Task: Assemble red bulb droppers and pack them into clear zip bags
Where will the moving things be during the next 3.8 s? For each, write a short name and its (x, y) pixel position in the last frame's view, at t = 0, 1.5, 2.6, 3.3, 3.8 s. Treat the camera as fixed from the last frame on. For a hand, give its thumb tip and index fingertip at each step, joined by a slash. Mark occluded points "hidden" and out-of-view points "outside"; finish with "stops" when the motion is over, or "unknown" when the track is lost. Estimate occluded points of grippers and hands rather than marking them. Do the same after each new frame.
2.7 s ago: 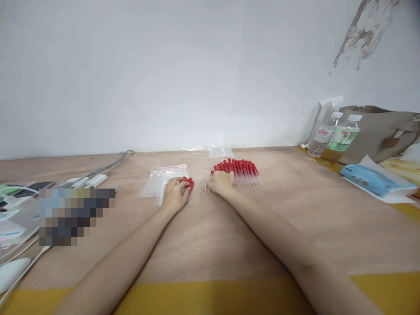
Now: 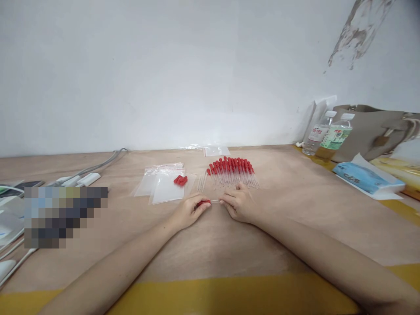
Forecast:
red rubber bulb: (205, 202) (208, 172) hidden hidden hidden
red rubber bulb: hidden (182, 182) (182, 178) (202, 197) (205, 198)
clear glass dropper tube: hidden hidden (214, 174) (219, 198) (217, 201)
left hand: (210, 203)/(211, 204) (185, 186)/(186, 180) (183, 183)/(185, 179) (207, 198)/(208, 199) (209, 201)/(209, 201)
right hand: (223, 201)/(221, 202) (209, 174)/(214, 177) (218, 177)/(216, 175) (227, 199)/(225, 199) (223, 204)/(221, 205)

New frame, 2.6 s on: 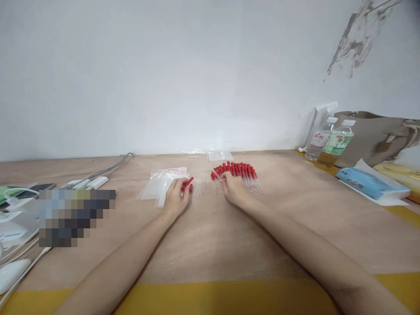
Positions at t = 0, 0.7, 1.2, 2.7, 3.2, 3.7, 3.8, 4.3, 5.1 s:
red rubber bulb: (188, 182) (208, 201) (210, 202) (210, 190) (210, 175) hidden hidden hidden hidden
clear glass dropper tube: (219, 178) (224, 201) (222, 204) (221, 196) hidden hidden hidden hidden hidden
red rubber bulb: hidden hidden hidden hidden (185, 187) (186, 187) (184, 188) (192, 185) (204, 192)
clear glass dropper tube: hidden hidden hidden hidden hidden (202, 186) (200, 186) (215, 179) (219, 196)
left hand: (189, 187)/(191, 183) (212, 201)/(213, 203) (215, 204)/(214, 205) (197, 190)/(194, 181) (188, 189)/(189, 185) (184, 187)/(188, 186) (183, 187)/(187, 185) (191, 188)/(192, 179) (207, 195)/(207, 193)
right hand: (223, 181)/(221, 179) (232, 203)/(230, 203) (228, 207)/(226, 208) (221, 195)/(220, 201) (210, 178)/(214, 182) (204, 182)/(206, 184) (203, 182)/(205, 183) (216, 182)/(215, 181) (223, 200)/(218, 197)

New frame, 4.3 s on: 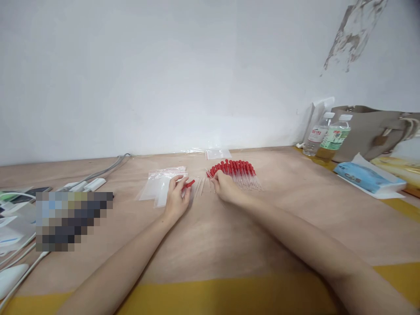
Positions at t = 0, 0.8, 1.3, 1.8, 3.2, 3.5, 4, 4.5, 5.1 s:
red rubber bulb: (190, 184) (202, 191) (206, 200) (209, 204) (210, 204) (208, 205) (212, 173) (209, 174) hidden
clear glass dropper tube: (213, 178) (217, 194) (219, 200) (220, 203) (220, 203) (218, 202) (221, 178) (211, 183) hidden
left hand: (189, 187)/(190, 178) (205, 194)/(205, 192) (209, 201)/(211, 201) (213, 206)/(213, 206) (209, 201)/(209, 212) (209, 200)/(207, 214) (188, 189)/(187, 182) (186, 190)/(190, 186) (184, 192)/(188, 185)
right hand: (213, 180)/(213, 180) (221, 198)/(216, 196) (226, 201)/(221, 202) (223, 201)/(226, 206) (226, 203)/(222, 202) (227, 203)/(220, 204) (219, 178)/(221, 186) (213, 176)/(215, 177) (206, 184)/(206, 186)

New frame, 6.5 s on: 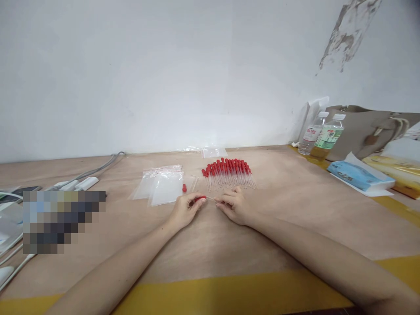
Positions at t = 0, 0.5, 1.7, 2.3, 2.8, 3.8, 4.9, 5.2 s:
red rubber bulb: (200, 200) (200, 204) (204, 173) stops
clear glass dropper tube: (213, 200) (212, 202) (214, 177) (207, 181) hidden hidden hidden hidden
red rubber bulb: (184, 188) (184, 188) (184, 188) (183, 188) (182, 188) (197, 194) (201, 207) (201, 206)
clear glass dropper tube: (194, 185) (194, 185) (194, 185) (194, 185) (193, 185) (210, 195) (213, 205) (212, 204)
left hand: (204, 200)/(206, 199) (207, 205)/(208, 207) (190, 191)/(188, 183) (186, 189)/(189, 188) (184, 191)/(185, 191) (202, 196)/(204, 195) (208, 208)/(210, 209) (207, 207)/(209, 208)
right hand: (218, 204)/(215, 204) (222, 201)/(215, 203) (218, 175)/(220, 183) (205, 175)/(210, 177) (195, 187)/(197, 185) (218, 199)/(213, 196) (218, 203)/(219, 207) (216, 203)/(219, 211)

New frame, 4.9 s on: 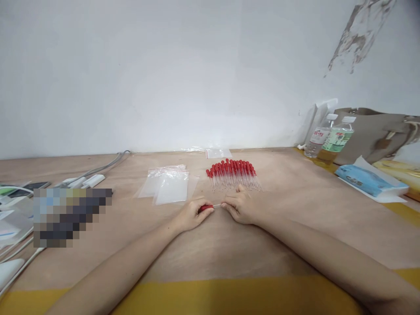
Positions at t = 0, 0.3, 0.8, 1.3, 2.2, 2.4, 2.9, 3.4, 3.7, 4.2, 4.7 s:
red rubber bulb: (207, 207) (207, 206) (195, 177) (206, 170) stops
clear glass dropper tube: (219, 206) (218, 205) (208, 192) (209, 183) hidden hidden hidden hidden hidden hidden hidden
clear zip bag: (172, 187) (172, 187) (172, 187) (172, 187) (174, 184) (175, 185) (213, 203) (228, 213) (224, 214) (227, 209) (228, 205)
left hand: (213, 208)/(215, 210) (212, 207)/(214, 208) (203, 178)/(195, 175) (211, 172)/(204, 170) (180, 193)/(176, 188) (175, 189)/(176, 187) (211, 203)/(215, 208) (211, 202)/(212, 197) (211, 212)/(210, 213) (216, 212)/(220, 217) (217, 214)/(228, 199)
right hand: (224, 204)/(224, 208) (221, 204)/(224, 211) (221, 208)/(217, 200) (229, 197)/(226, 195) (230, 208)/(221, 199) (230, 208)/(222, 200) (226, 203)/(226, 202) (237, 206)/(229, 207) (232, 224)/(222, 205) (232, 215)/(225, 201) (234, 217)/(227, 193)

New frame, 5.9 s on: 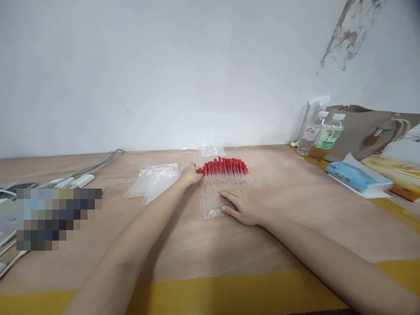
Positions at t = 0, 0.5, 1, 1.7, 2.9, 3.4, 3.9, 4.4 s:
red rubber bulb: (198, 171) (192, 165) (173, 184) (180, 203) (204, 207) (207, 200) stops
clear glass dropper tube: hidden (197, 178) (187, 197) (196, 201) (219, 208) (221, 202) stops
left hand: (203, 174)/(198, 167) (198, 170)/(198, 166) (182, 190)/(174, 177) (193, 202)/(190, 201) (200, 211)/(197, 210) (198, 209)/(203, 203) (192, 184)/(192, 182) (203, 173)/(199, 170)
right hand: (223, 209)/(219, 192) (224, 209)/(219, 193) (223, 209)/(219, 193) (216, 206)/(214, 193) (229, 215)/(223, 193) stops

